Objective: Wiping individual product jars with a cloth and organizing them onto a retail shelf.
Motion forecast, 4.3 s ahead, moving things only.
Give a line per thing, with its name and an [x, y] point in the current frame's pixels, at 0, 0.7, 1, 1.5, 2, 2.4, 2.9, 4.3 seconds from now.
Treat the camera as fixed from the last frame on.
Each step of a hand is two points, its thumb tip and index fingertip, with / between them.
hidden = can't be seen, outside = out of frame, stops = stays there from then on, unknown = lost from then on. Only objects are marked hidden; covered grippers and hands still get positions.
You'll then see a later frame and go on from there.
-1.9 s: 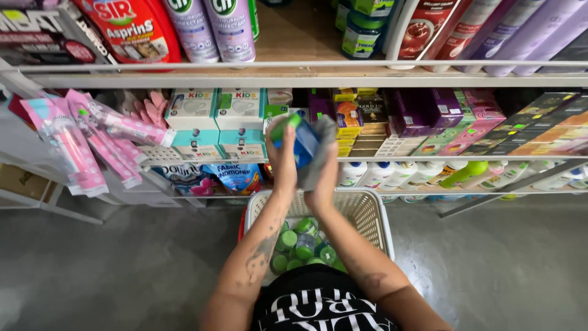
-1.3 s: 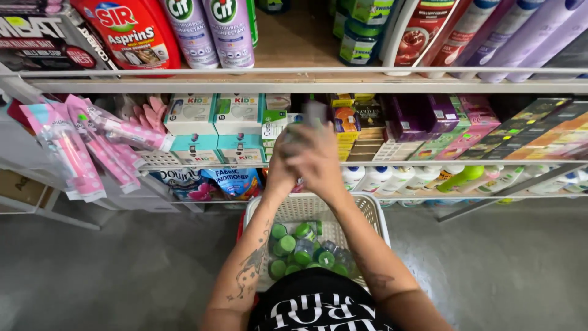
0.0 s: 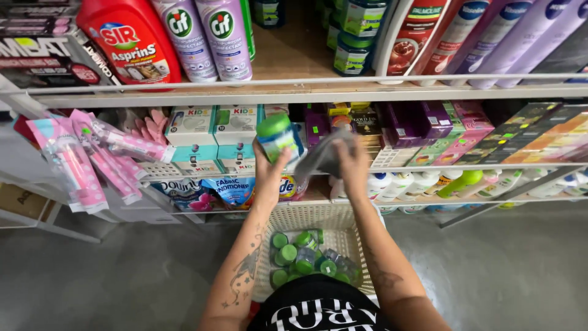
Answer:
blue gel jar with green lid: [279, 140] [289, 146] [293, 149] [286, 136] [292, 142] [304, 54] [285, 40] [279, 68]
gray cloth: [322, 156] [303, 138] [304, 131] [316, 150] [318, 136] [344, 48] [304, 40] [315, 64]
left hand: [282, 148]/[270, 132] [308, 169]/[297, 141] [297, 149]/[288, 136] [260, 140]/[273, 127] [279, 140]/[276, 124] [315, 68]/[288, 40] [291, 39]/[266, 18] [286, 60]/[266, 45]
right hand: [336, 143]/[343, 135] [282, 168]/[283, 145] [311, 139]/[310, 130] [318, 156]/[331, 143] [305, 152]/[312, 122] [315, 80]/[348, 19] [287, 60]/[304, 12] [306, 70]/[308, 50]

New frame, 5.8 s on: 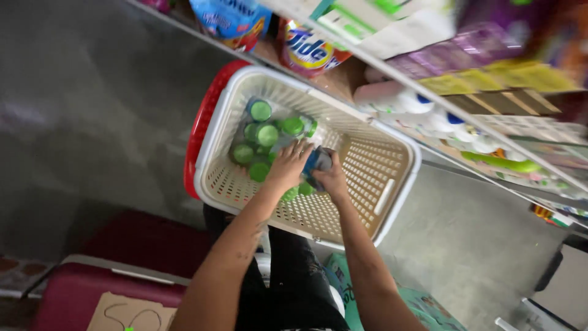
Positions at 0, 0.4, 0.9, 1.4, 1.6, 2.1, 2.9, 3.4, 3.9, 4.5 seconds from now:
blue gel jar with green lid: [309, 162] [308, 150] [338, 116] [348, 112] [367, 102] [375, 101] [366, 92] [379, 96] [382, 171] [348, 96]
gray cloth: [322, 165] [375, 154] [402, 169] [445, 137] [462, 300] [487, 238] [408, 167] [349, 174] [438, 132] [440, 171]
left hand: [300, 173]/[312, 144] [323, 176]/[311, 130] [312, 76]/[348, 80] [329, 62]/[341, 76] [329, 59]/[370, 58] [336, 19]/[395, 50] outside/[363, 2] outside/[413, 16] [404, 135]/[422, 79] outside/[340, 35]
right hand: [313, 173]/[322, 151] [406, 148]/[398, 125] [417, 186]/[443, 125] [502, 144]/[513, 66] [415, 319]/[480, 240] [418, 251]/[523, 171] [472, 174]/[454, 107] [414, 150]/[380, 100] [470, 159]/[472, 86] [491, 201]/[500, 114]

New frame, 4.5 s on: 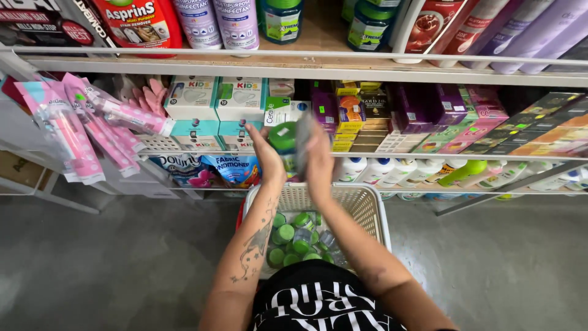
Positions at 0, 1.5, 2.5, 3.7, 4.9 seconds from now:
blue gel jar with green lid: [286, 147] [300, 146] [293, 149] [305, 134] [296, 144]
gray cloth: [303, 143] [319, 146] [309, 149] [316, 163] [316, 137]
left hand: [246, 128]/[273, 131] [277, 122]/[290, 122] [277, 130]/[287, 125] [275, 112]/[300, 113] [269, 123]/[280, 108]
right hand: [314, 140]/[311, 124] [332, 128]/[313, 116] [318, 137]/[313, 113] [339, 133]/[311, 122] [321, 142]/[324, 119]

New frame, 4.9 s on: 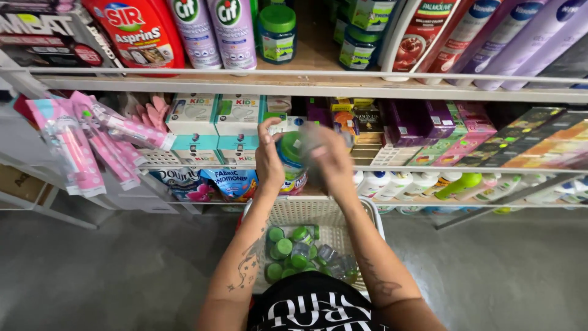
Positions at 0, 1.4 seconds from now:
blue gel jar with green lid: [292, 154] [288, 132]
gray cloth: [311, 147] [296, 173]
left hand: [265, 135]/[276, 121] [246, 121]/[271, 118]
right hand: [315, 152]/[318, 130] [308, 152]/[295, 143]

